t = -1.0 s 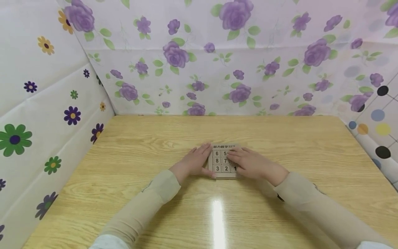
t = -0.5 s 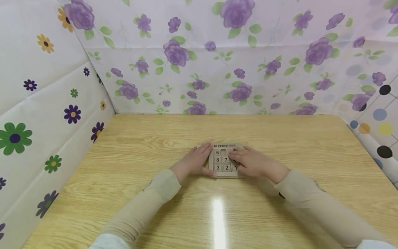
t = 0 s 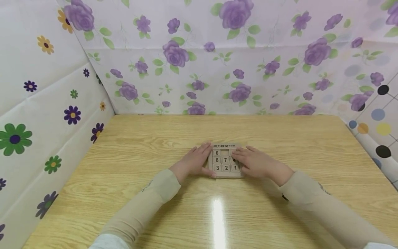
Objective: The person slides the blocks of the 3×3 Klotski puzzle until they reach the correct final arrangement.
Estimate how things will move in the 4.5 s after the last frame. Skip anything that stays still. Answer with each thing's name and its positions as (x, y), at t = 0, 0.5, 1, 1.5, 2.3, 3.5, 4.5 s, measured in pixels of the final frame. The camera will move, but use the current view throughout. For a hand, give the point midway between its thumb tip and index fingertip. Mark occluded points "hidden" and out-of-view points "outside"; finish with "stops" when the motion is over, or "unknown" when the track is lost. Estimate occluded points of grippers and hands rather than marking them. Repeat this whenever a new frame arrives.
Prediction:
wooden tile number 6: (217, 153) (217, 153) (217, 153) (217, 153) (218, 153) hidden (225, 153)
right hand: (233, 160) (228, 165) (227, 165) (229, 165) (219, 159) (218, 159) (220, 166)

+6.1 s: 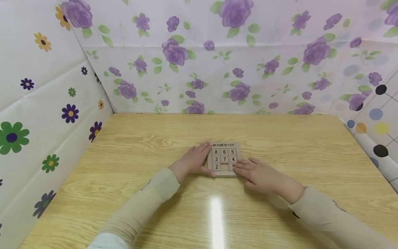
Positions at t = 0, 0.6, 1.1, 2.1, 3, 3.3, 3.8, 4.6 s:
wooden tile number 1: (234, 167) (225, 167) stops
wooden tile number 4: (233, 159) (233, 160) (233, 164) hidden (234, 167) (234, 167) hidden hidden
wooden tile number 7: (225, 159) (225, 159) (225, 159) (225, 159) (233, 159) stops
right hand: (235, 172) (232, 167) (237, 169) (224, 165) (232, 160) (227, 157) (226, 163) (218, 156)

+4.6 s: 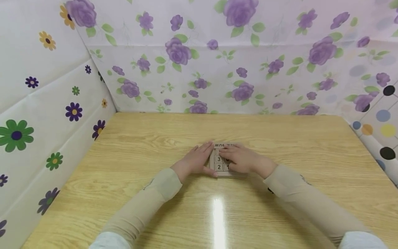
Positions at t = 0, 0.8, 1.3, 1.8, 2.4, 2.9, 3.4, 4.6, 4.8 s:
wooden tile number 1: (228, 167) (228, 167) (228, 167) hidden hidden (228, 167) (219, 167) stops
wooden tile number 2: (219, 167) (219, 167) (219, 167) (219, 166) (219, 159) stops
right hand: (221, 156) (223, 164) (221, 159) (222, 170) (221, 165) (231, 171) (224, 172) (231, 173) (232, 169)

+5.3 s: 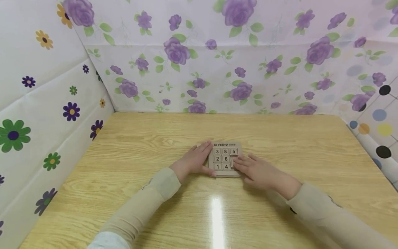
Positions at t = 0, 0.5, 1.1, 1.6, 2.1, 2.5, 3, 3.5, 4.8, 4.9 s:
right hand: (236, 168) (235, 168) (233, 160) (233, 164) (225, 158) (233, 157) (223, 156) (220, 157) stops

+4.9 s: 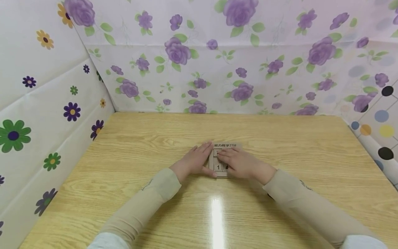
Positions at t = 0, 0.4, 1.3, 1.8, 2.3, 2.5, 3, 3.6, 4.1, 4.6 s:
wooden tile number 4: (226, 168) (226, 168) (226, 168) (226, 168) (225, 168) (222, 167) (218, 167) stops
right hand: (220, 160) (220, 164) (220, 165) (227, 167) (227, 172) (224, 172) (226, 172) (237, 172) (230, 172) (234, 167)

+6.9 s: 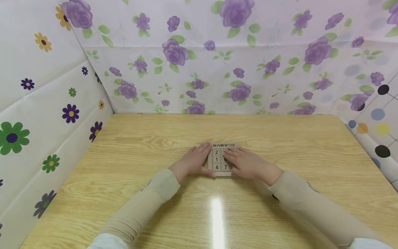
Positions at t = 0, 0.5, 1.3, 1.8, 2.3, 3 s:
wooden tile number 2: (216, 152) (216, 152) (217, 152) (225, 152) (224, 151) hidden

